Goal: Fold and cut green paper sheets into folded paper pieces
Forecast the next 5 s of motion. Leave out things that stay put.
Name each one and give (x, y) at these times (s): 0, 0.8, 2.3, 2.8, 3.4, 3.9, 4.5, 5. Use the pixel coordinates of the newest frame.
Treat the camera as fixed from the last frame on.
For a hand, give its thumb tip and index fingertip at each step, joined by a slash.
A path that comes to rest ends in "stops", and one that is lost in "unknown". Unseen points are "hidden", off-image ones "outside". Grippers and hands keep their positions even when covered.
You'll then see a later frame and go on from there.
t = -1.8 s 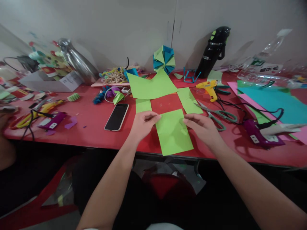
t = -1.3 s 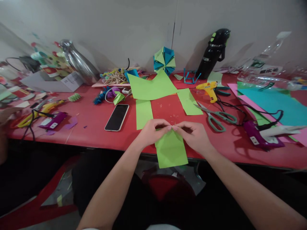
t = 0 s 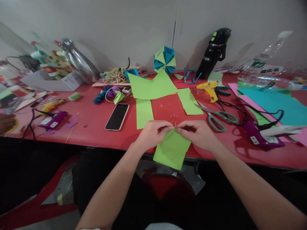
creased green paper sheet: (172, 149) (175, 126) (175, 133) (176, 134) (176, 136) (178, 139) (170, 133) (178, 139)
left hand: (173, 127)/(174, 131) (162, 121)/(159, 112) (175, 126)/(174, 122) (174, 124)/(175, 123) (173, 126)/(174, 125) (173, 126)/(171, 129) (161, 120)/(157, 126) (172, 126)/(168, 131)
right hand: (176, 130)/(176, 132) (183, 121)/(184, 118) (179, 126)/(183, 123) (179, 126)/(184, 124) (182, 123)/(182, 126) (182, 124)/(182, 129) (181, 130)/(183, 135) (178, 128)/(180, 135)

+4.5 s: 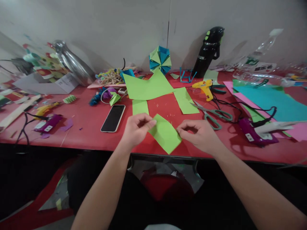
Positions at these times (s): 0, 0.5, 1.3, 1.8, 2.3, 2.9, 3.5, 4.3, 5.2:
creased green paper sheet: (165, 134) (173, 140) (161, 124) (169, 139) (172, 143) (167, 134) (169, 140) (173, 135) (169, 121)
left hand: (156, 121)/(153, 126) (167, 126)/(164, 131) (151, 117)/(149, 121) (166, 128)/(165, 128) (171, 131)/(169, 134) (164, 124)/(162, 127) (167, 131)/(167, 134) (157, 130)/(158, 132) (164, 126)/(165, 118)
right hand: (176, 130)/(178, 134) (173, 128)/(175, 134) (181, 120)/(177, 120) (174, 132)/(176, 136) (174, 133)/(177, 138) (175, 125)/(174, 128) (175, 130)/(174, 134) (181, 126)/(182, 131) (179, 118)/(178, 112)

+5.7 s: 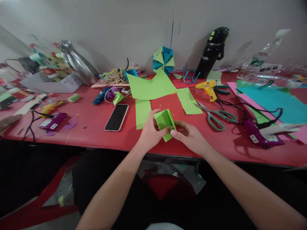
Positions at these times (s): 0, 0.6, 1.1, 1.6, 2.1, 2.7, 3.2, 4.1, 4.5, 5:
creased green paper sheet: (166, 123) (176, 118) (170, 117) (167, 143) (172, 151) (175, 133) (183, 138) (177, 137) (173, 139) (182, 143)
left hand: (172, 128)/(162, 111) (173, 128)/(166, 110) (158, 119)/(154, 109) (165, 127)/(166, 122) (168, 131)/(173, 127) (167, 120)/(163, 127) (173, 124)/(168, 118) (171, 122)/(166, 115) (166, 125)/(167, 114) (176, 126)/(170, 126)
right hand: (170, 131)/(167, 125) (178, 123)/(174, 124) (183, 119)/(183, 116) (181, 126)/(176, 125) (182, 124)/(178, 117) (189, 116)/(197, 108) (182, 120)/(182, 116) (180, 120)/(179, 119) (178, 122)/(178, 120) (179, 122)/(181, 127)

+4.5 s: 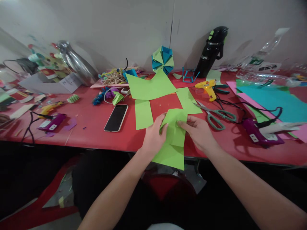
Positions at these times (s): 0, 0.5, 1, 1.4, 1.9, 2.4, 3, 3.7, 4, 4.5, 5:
creased green paper sheet: (173, 139) (182, 143) (177, 136) (165, 118) (187, 110) (182, 115) (180, 113) stops
left hand: (166, 125)/(167, 114) (175, 126)/(170, 126) (168, 124)/(165, 114) (171, 124)/(162, 114) (164, 128)/(155, 106) (168, 135)/(165, 136) (165, 133)/(170, 130) (177, 161)/(176, 138) (176, 165)/(173, 140) (176, 163)/(174, 140) (174, 161)/(174, 140)
right hand: (178, 122)/(177, 119) (179, 122)/(180, 127) (183, 126)/(179, 124) (173, 127)/(172, 120) (178, 131)/(174, 132) (177, 133)/(180, 136) (176, 129)/(175, 125) (176, 130)/(180, 131) stops

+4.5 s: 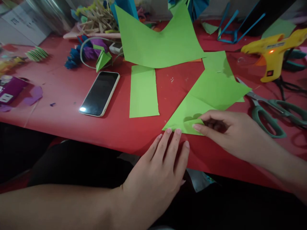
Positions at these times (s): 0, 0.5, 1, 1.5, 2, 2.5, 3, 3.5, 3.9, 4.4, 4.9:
creased green paper sheet: (205, 103) (205, 102) (207, 102) (211, 104) (210, 106) (209, 105) (201, 118) (198, 126) (199, 123) (200, 121) (196, 123)
left hand: (183, 177)/(187, 143) (181, 174)/(187, 144) (183, 173)/(189, 141) (183, 178)/(193, 143) (178, 168)/(189, 140) (179, 172)/(193, 141) (179, 151)/(177, 124) (171, 130)/(173, 122) (177, 144)/(196, 138) (199, 174)/(201, 141) (200, 177)/(204, 142)
right hand: (193, 127)/(198, 130) (193, 128)/(200, 129) (195, 126)/(200, 119) (205, 140)/(190, 133) (208, 161)/(195, 138) (220, 162)/(212, 135) (216, 157)/(194, 137) (230, 154)/(211, 151) (241, 152)/(216, 147) (222, 133)/(212, 122) (215, 138)/(227, 119)

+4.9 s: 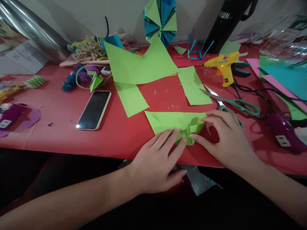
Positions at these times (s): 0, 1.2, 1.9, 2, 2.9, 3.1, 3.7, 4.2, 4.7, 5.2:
creased green paper sheet: (177, 125) (192, 143) (190, 150) (190, 150) (189, 151) (189, 151) (189, 152) (190, 152) (191, 151) (186, 146)
left hand: (185, 171)/(185, 140) (177, 143)/(178, 122) (179, 148)/(176, 121) (178, 147)/(176, 121) (178, 147)/(176, 120) (177, 146)/(175, 118) (179, 146)/(178, 119) (178, 142)/(179, 118) (186, 146)/(182, 120) (179, 141)/(186, 126)
right hand: (193, 136)/(200, 119) (196, 117)/(197, 115) (195, 125)/(181, 118) (195, 128)/(180, 119) (188, 133)/(176, 122) (188, 133)/(176, 124) (188, 134)/(176, 124) (190, 137)/(179, 127) (202, 134)/(187, 128) (206, 131)/(189, 128)

